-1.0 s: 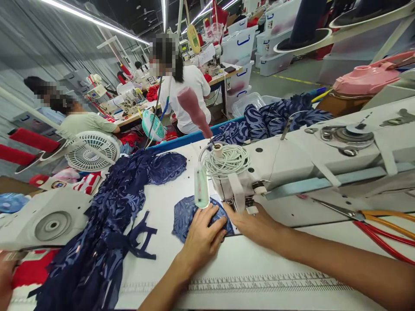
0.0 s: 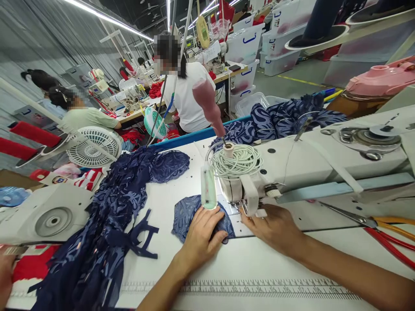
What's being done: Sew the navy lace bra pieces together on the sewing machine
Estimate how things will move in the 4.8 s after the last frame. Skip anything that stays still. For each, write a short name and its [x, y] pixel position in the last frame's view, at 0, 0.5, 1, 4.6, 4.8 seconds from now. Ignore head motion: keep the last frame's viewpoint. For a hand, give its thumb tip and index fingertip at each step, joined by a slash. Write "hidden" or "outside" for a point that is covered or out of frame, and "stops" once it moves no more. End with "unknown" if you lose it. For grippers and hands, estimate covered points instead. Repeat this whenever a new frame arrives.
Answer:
navy lace bra cup pieces: [198, 218] [199, 199] [198, 198] [193, 213] [193, 213]
left hand: [223, 231]/[224, 214] [225, 208]/[229, 201] [218, 213]/[229, 213] [223, 221]/[227, 216] [221, 222]/[228, 214]
right hand: [252, 213]/[241, 212] [244, 221]/[234, 212] [249, 219]/[241, 216] [292, 228]/[268, 222] [249, 212]/[226, 205]

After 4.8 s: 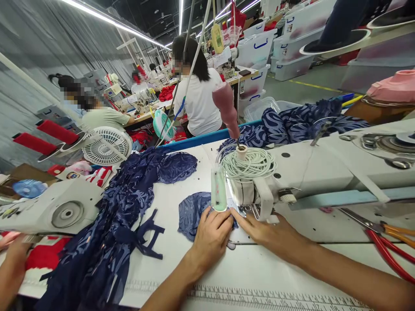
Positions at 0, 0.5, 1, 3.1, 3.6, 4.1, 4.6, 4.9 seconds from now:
navy lace bra cup pieces: [200, 215] [202, 213] [207, 204] [206, 201] stops
left hand: [229, 227]/[236, 219] [230, 226]/[237, 221] [232, 217]/[238, 217] [228, 218]/[241, 221] [242, 226]/[247, 221] [238, 219]/[242, 227] [237, 220]/[237, 226] [229, 212]/[233, 218]
right hand: [259, 219]/[234, 210] [280, 225]/[260, 222] [254, 225]/[245, 217] unknown

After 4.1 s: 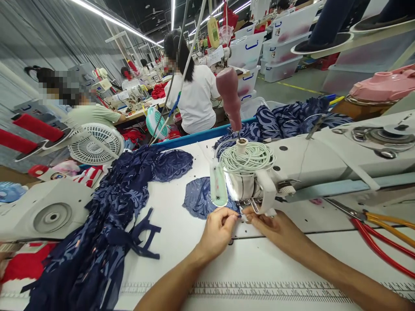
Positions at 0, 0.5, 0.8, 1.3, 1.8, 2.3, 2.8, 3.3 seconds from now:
left hand: [235, 214]/[239, 221] [234, 215]/[234, 221] [227, 207]/[230, 213] [229, 210]/[233, 211] [230, 207]/[231, 212] [230, 208]/[232, 212] [222, 215]/[236, 216] [226, 214]/[239, 212]
right hand: [246, 215]/[248, 221] [248, 215]/[248, 220] [257, 216]/[241, 212] [261, 219]/[241, 212] [262, 215]/[249, 216] [260, 217]/[241, 209] stops

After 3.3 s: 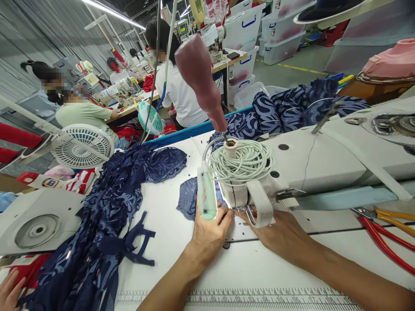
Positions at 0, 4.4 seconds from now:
left hand: [222, 217]/[236, 215] [219, 216]/[232, 203]
right hand: [259, 218]/[236, 208] [267, 217]/[264, 215]

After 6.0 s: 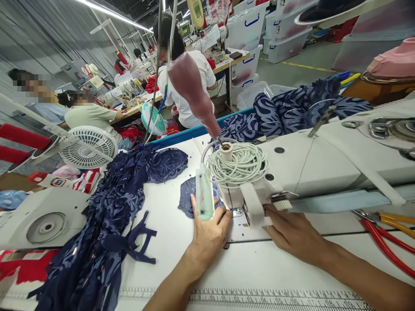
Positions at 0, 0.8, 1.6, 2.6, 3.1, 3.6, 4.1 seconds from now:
navy lace bra cup pieces: [193, 196] [191, 198] [223, 255] [232, 274] [233, 271] [235, 270] [212, 259]
left hand: [218, 219]/[232, 214] [218, 215]/[227, 212] [220, 249]/[219, 251] [226, 257]/[231, 262] [226, 256]/[229, 260] [230, 259]/[229, 262] [215, 290]/[225, 294]
right hand: [269, 216]/[261, 220] [271, 213]/[257, 213] [230, 243]/[238, 253] [235, 258]/[238, 262] [233, 253]/[234, 257] [239, 259]/[238, 262] [253, 284]/[243, 290]

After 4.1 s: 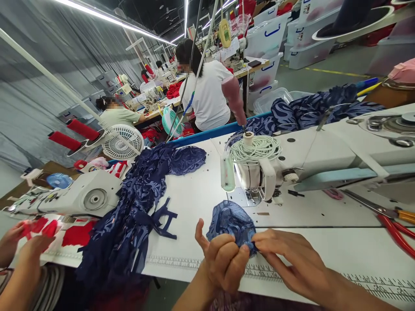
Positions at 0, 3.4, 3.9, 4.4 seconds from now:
navy lace bra cup pieces: [232, 226] [251, 262] [225, 260] [222, 246]
red and orange handled scissors: [392, 215] [300, 265] [341, 252] [410, 229]
left hand: [235, 247]/[243, 251] [263, 241]/[254, 240] [242, 252]/[242, 251] [227, 250]/[234, 253]
right hand: [267, 247]/[259, 247] [291, 281]/[312, 292] unknown

